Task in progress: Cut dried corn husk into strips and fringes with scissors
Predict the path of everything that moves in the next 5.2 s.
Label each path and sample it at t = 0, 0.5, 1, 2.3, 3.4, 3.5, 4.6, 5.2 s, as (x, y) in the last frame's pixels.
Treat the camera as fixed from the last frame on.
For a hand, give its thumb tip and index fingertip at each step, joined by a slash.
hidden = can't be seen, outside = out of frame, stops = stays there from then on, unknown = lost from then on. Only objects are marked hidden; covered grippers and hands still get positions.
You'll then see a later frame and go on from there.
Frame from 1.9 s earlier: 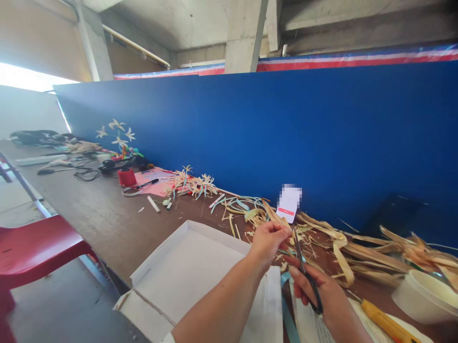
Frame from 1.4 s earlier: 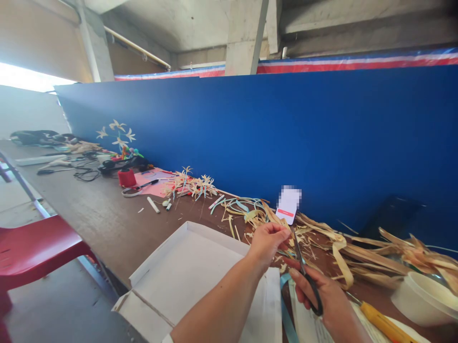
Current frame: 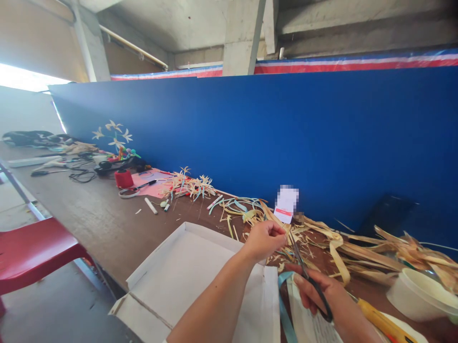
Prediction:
black-handled scissors: (306, 273) (306, 273) (308, 271) (309, 272) (306, 275) (306, 276) (333, 268) (331, 268)
small corn husk strip: (288, 235) (290, 242) (293, 245) (291, 242) (286, 237) (286, 237) (302, 262) (307, 261)
left hand: (287, 239)/(284, 235) (288, 245)/(289, 243) (292, 251)/(294, 246) (286, 247)/(291, 243) (284, 246)/(288, 237) (284, 245)/(288, 236) (299, 276)/(306, 260) (312, 266)/(303, 265)
right hand: (294, 273)/(285, 267) (296, 271)/(286, 265) (297, 268)/(298, 290) (297, 268)/(288, 266) (296, 275)/(288, 271) (295, 275)/(287, 272) (312, 263)/(311, 248) unknown

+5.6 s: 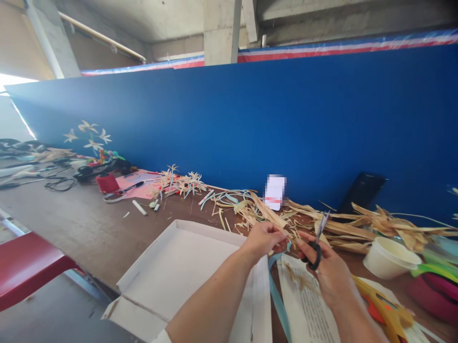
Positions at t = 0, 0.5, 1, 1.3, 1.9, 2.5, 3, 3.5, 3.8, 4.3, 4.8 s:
black-handled scissors: (313, 245) (312, 245) (291, 254) (292, 254) (292, 254) (290, 254) (291, 254) (290, 252) (290, 253) (289, 253) (300, 245)
small corn husk strip: (290, 238) (271, 224) (268, 227) (269, 227) (270, 225) (269, 227) (270, 226) (271, 227) (272, 228) (272, 227) (276, 228)
left hand: (291, 233)/(285, 237) (275, 216)/(272, 222) (272, 215)/(268, 221) (274, 216)/(267, 220) (273, 217)/(266, 220) (271, 214)/(266, 219) (272, 215)/(267, 219) (274, 216)/(269, 221) (276, 218)/(270, 223) (277, 219)/(270, 223) (279, 221)/(272, 223)

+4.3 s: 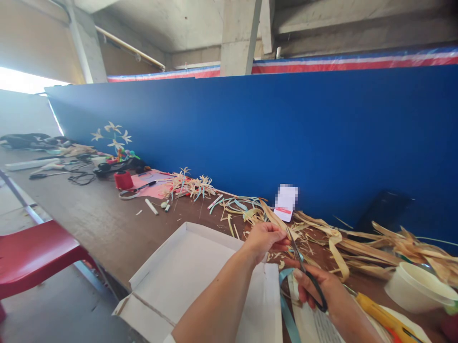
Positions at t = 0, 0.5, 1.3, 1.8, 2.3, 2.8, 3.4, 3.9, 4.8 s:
black-handled scissors: (303, 269) (316, 261) (326, 261) (335, 264) (334, 264) (345, 261) (329, 262) (309, 270) (306, 272)
small corn husk strip: (286, 239) (290, 241) (299, 247) (306, 257) (307, 258) (312, 258) (306, 252) (288, 241) (287, 243)
left hand: (292, 231)/(283, 235) (293, 234)/(285, 235) (300, 247)/(302, 245) (308, 268)/(308, 249) (312, 272)/(310, 256) (316, 260)/(305, 261) (308, 243)/(300, 250) (296, 235)/(288, 240) (294, 238)/(285, 242)
right hand: (293, 266)/(284, 262) (304, 258)/(296, 254) (309, 256)/(306, 246) (314, 257)/(314, 241) (313, 257)/(315, 242) (321, 256)/(325, 243) (309, 259)/(306, 247) (300, 269)/(285, 265) (296, 270)/(285, 267)

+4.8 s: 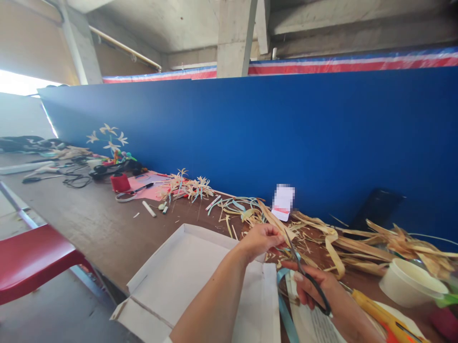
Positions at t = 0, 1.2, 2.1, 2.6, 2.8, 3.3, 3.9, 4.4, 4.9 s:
black-handled scissors: (303, 271) (319, 264) (323, 264) (322, 264) (321, 263) (321, 264) (318, 263) (305, 269) (303, 269)
small corn husk strip: (284, 242) (290, 245) (299, 253) (298, 252) (298, 252) (298, 251) (297, 252) (290, 248) (288, 250)
left hand: (291, 237)/(282, 241) (293, 240)/(284, 243) (304, 254)/(294, 255) (303, 253)/(295, 254) (300, 251)/(295, 252) (299, 243)/(295, 247) (305, 248)/(295, 249) (296, 243)/(286, 244) (295, 243)/(286, 244)
right hand: (293, 269)/(283, 266) (300, 261)/(298, 246) (302, 259)/(302, 244) (302, 260)/(302, 245) (300, 263)/(301, 244) (302, 260)/(303, 246) (299, 258)/(298, 248) (293, 265)/(284, 263) (291, 267)/(283, 262)

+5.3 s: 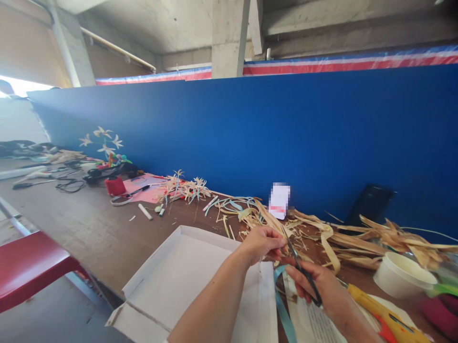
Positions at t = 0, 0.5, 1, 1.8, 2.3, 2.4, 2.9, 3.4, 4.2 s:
black-handled scissors: (298, 266) (299, 266) (299, 264) (326, 256) stops
small corn husk strip: (283, 248) (283, 248) (285, 246) (297, 253) (299, 254) (299, 254) (298, 254) (297, 256) (299, 252)
left hand: (290, 241)/(282, 242) (291, 240)/(281, 242) (290, 241)/(282, 242) (299, 256)/(295, 254) (299, 258)/(294, 254) (299, 255)/(294, 253) (292, 247)/(304, 265) (293, 251)/(304, 260) (301, 251)/(301, 255)
right hand: (287, 265)/(279, 260) (286, 265)/(279, 260) (286, 261)/(280, 257) (304, 252)/(308, 237) (303, 253)/(307, 239) (303, 252)/(307, 240) (305, 255)/(312, 235) stops

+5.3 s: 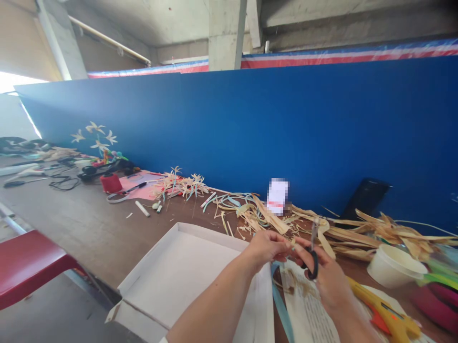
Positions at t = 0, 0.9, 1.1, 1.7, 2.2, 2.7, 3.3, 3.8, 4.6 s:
black-handled scissors: (313, 251) (296, 257) (295, 257) (298, 259) (294, 267) (291, 260) (291, 256) (268, 245) (272, 246)
small corn husk strip: (292, 246) (283, 243) (283, 243) (283, 243) (291, 248) (290, 245) (298, 248) (356, 241) (294, 280)
left hand: (296, 245)/(290, 247) (288, 236)/(284, 238) (288, 236)/(284, 239) (287, 236)/(282, 237) (293, 244)/(296, 245) (286, 236)/(289, 238) (281, 233)/(284, 235) (259, 229)/(262, 229) (257, 233)/(259, 233)
right hand: (298, 248)/(296, 239) (283, 253)/(277, 253) (283, 253)/(278, 256) (286, 258)/(288, 255) (287, 268)/(281, 250) (290, 262)/(287, 247) (307, 251)/(303, 243) (367, 245)/(360, 232) (305, 284)/(296, 286)

